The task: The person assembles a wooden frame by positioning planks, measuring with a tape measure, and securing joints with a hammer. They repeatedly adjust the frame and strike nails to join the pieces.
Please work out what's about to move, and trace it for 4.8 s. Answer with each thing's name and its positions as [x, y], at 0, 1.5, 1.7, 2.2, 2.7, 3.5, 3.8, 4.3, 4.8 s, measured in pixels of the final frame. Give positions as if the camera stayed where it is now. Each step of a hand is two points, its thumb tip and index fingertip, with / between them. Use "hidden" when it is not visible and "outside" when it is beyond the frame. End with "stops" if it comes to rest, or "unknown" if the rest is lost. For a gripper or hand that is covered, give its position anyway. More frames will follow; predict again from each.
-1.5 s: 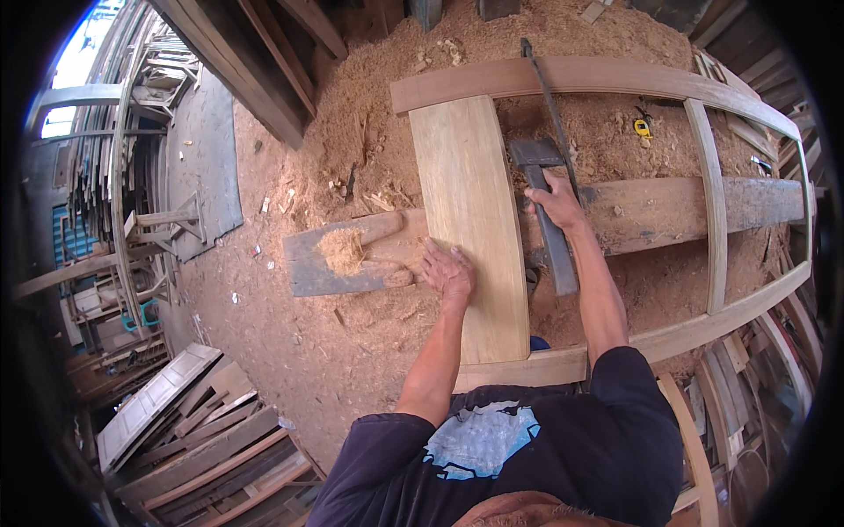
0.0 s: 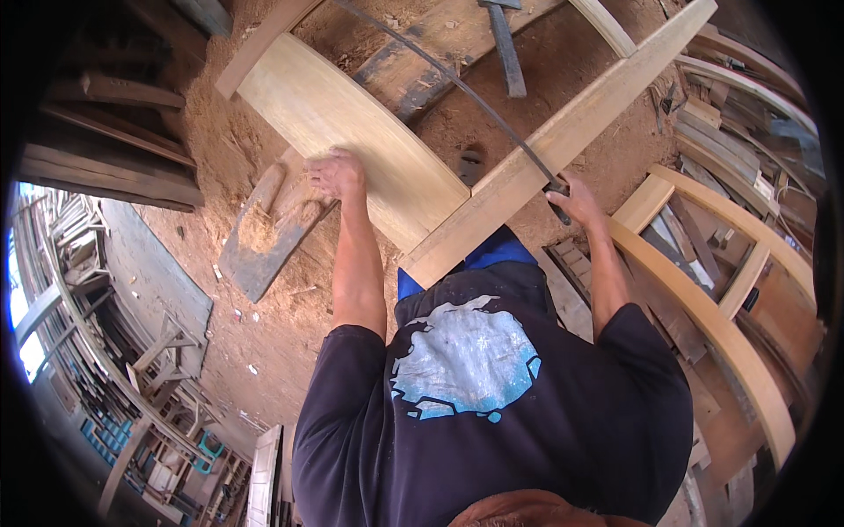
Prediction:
long metal bar clamp: [464, 87] [506, 122] [496, 110] [497, 117] [499, 119] [446, 69] [440, 60] [447, 66] [437, 61]
left hand: [331, 151]/[304, 164] [533, 240]/[524, 242] [496, 238]/[489, 234] [505, 182]/[481, 176] [504, 186]/[482, 186] [419, 77]/[400, 60] [346, 101]/[318, 83] [351, 111]/[322, 94] [300, 58]/[276, 51]
right hand: [553, 192]/[560, 182] [575, 204]/[562, 209] [571, 200]/[559, 208] [574, 199]/[561, 210] [573, 203]/[559, 211] [555, 186]/[546, 199] [560, 185]/[552, 201] [556, 177]/[549, 197] [559, 185]/[552, 203]

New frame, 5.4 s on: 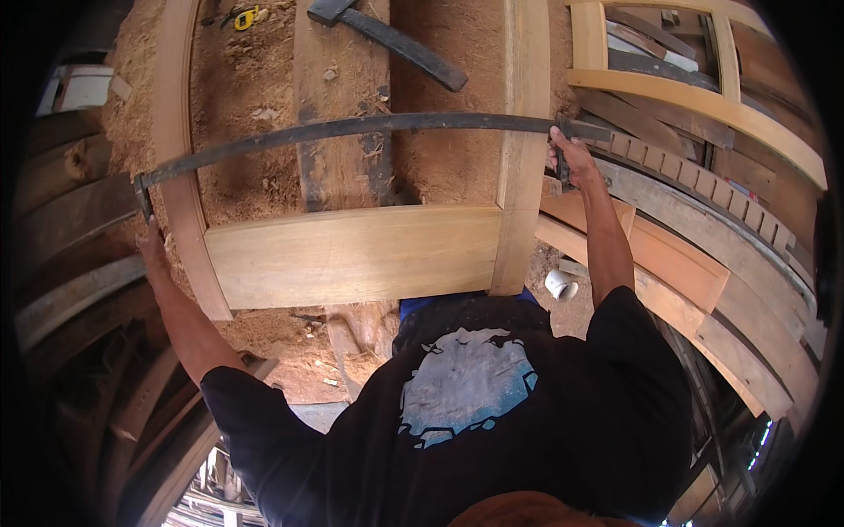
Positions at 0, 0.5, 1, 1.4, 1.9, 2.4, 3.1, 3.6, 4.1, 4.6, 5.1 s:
long metal bar clamp: [369, 124] [367, 126] [371, 128] [385, 127] [386, 126] [386, 126] [388, 126] [391, 128] [390, 126] [391, 127] [410, 121]
left hand: [147, 220]/[145, 226] [148, 205]/[166, 210] [157, 197]/[173, 190] [163, 190]/[163, 197] [161, 190]/[163, 198] [160, 192]/[162, 199] [161, 189]/[161, 196] [160, 188]/[162, 195] [159, 188]/[164, 192] [163, 189]/[162, 203] [404, 155]/[394, 136]
right hand: [552, 129]/[554, 144] [559, 134]/[557, 144] [560, 138]/[557, 152] [585, 151]/[579, 157] [600, 186]/[586, 179] [592, 187]/[584, 185] [535, 196]/[531, 186] [538, 197]/[531, 188] [594, 204]/[577, 199] [601, 178]/[588, 182] [533, 201]/[524, 190]

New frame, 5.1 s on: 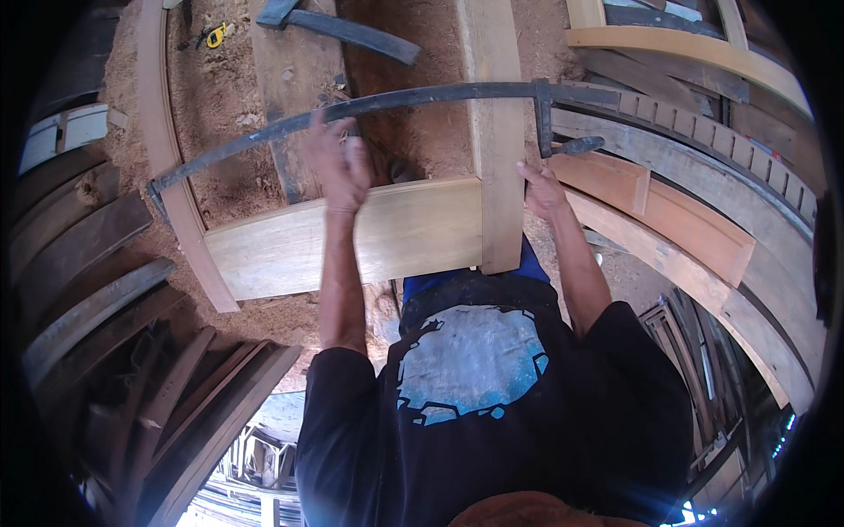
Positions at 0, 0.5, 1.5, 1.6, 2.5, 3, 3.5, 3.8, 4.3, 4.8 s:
long metal bar clamp: [380, 103] [395, 90] [398, 85] [395, 88] [433, 90] [440, 85] [445, 83] [447, 83] [439, 85] [437, 83]
left hand: [358, 139]/[350, 123] [416, 257]/[409, 261] [541, 227]/[516, 225] [543, 193]/[540, 193] [521, 154]/[508, 145] [521, 148]/[508, 140] [532, 184]/[537, 171] [458, 279]/[453, 276] [473, 240]/[459, 241] [472, 240]/[460, 243]
right hand: [521, 164]/[512, 154] [511, 173]/[506, 159] [550, 148]/[551, 131] [550, 148]/[548, 129] [557, 156]/[552, 143] [557, 158]/[552, 148] [561, 161]/[561, 154] [557, 152]/[558, 136] [554, 156]/[551, 136] [561, 159]/[557, 149]

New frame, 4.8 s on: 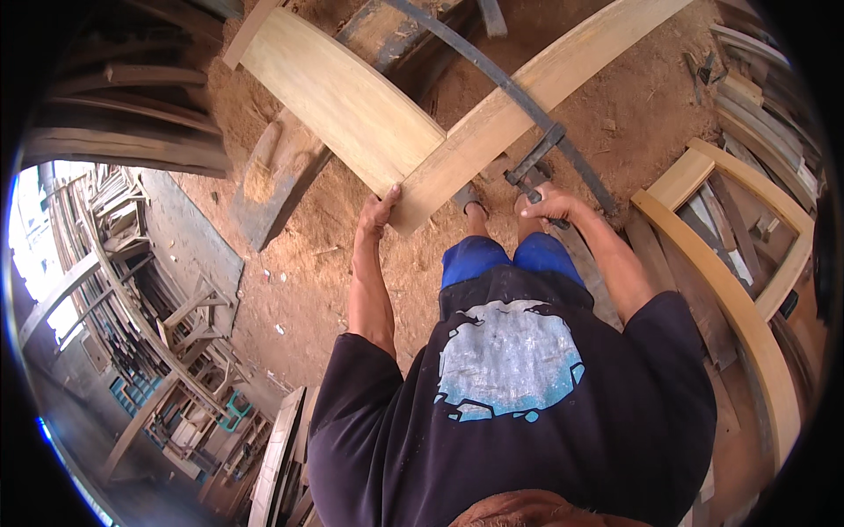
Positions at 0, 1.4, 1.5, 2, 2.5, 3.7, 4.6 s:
long metal bar clamp: [498, 76] [444, 34] [449, 39] [457, 47] [477, 61] [453, 44] [486, 41]
left hand: [400, 184]/[393, 188] [400, 185]/[399, 183] [400, 186]/[399, 184] [397, 186]/[397, 185] [401, 188]/[400, 187] [400, 183]/[396, 178] [578, 152]/[560, 122]
right hand: [525, 214]/[531, 209] [523, 202]/[539, 186] [526, 204]/[541, 190] [529, 215]/[535, 209] [534, 209]/[540, 201] [531, 208]/[541, 190] [653, 156]/[652, 148]

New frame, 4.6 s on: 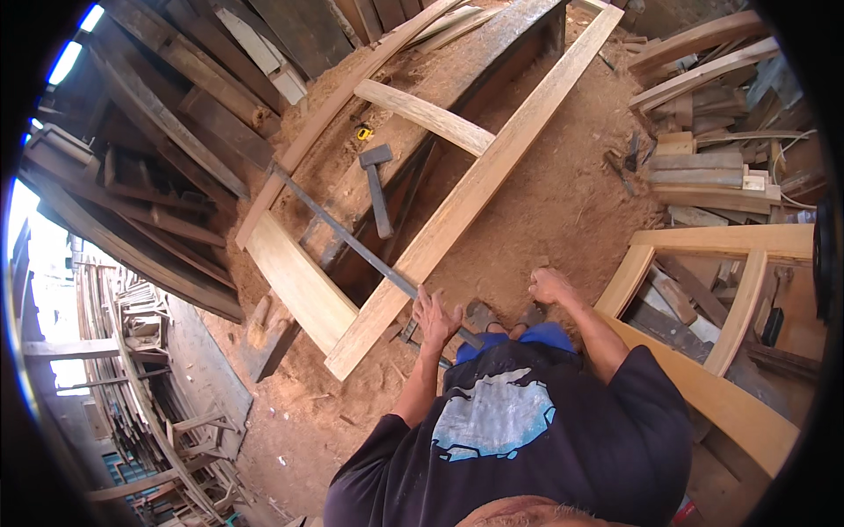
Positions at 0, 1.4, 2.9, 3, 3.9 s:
dark metal hammer: [376, 187] [373, 181] [514, 124] [511, 122] [433, 93]
long metal bar clamp: [363, 250] [333, 213] stops
left hand: [458, 309]/[440, 289] [400, 222]/[372, 221] [492, 173]/[490, 190] [492, 172]/[490, 189] [504, 173]/[485, 182]
right hand: [529, 290]/[532, 282] [570, 178]/[572, 179] [512, 139]/[515, 142] [509, 138]/[512, 141] [426, 99]/[429, 102]

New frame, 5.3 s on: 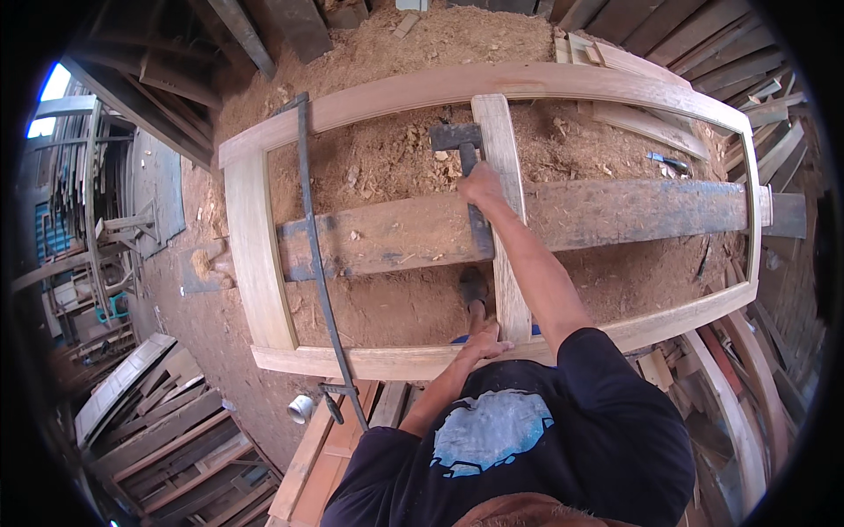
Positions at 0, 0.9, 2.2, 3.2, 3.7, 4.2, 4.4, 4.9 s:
dark metal hammer: [471, 182] [553, 296] [579, 305] [578, 248] stops
left hand: [510, 347]/[496, 316] [505, 322]/[494, 323] [507, 338]/[499, 318] [503, 334]/[495, 310] [504, 329]/[498, 313] [496, 302]/[467, 293] [499, 301]/[467, 294] [520, 287]/[481, 261]
right hand: [462, 181]/[475, 177] [551, 293]/[540, 286] [572, 285]/[564, 285] [564, 293]/[578, 282] [569, 312]/[576, 307] [607, 350]/[606, 348] [626, 355]/[625, 350] [631, 331]/[630, 328]

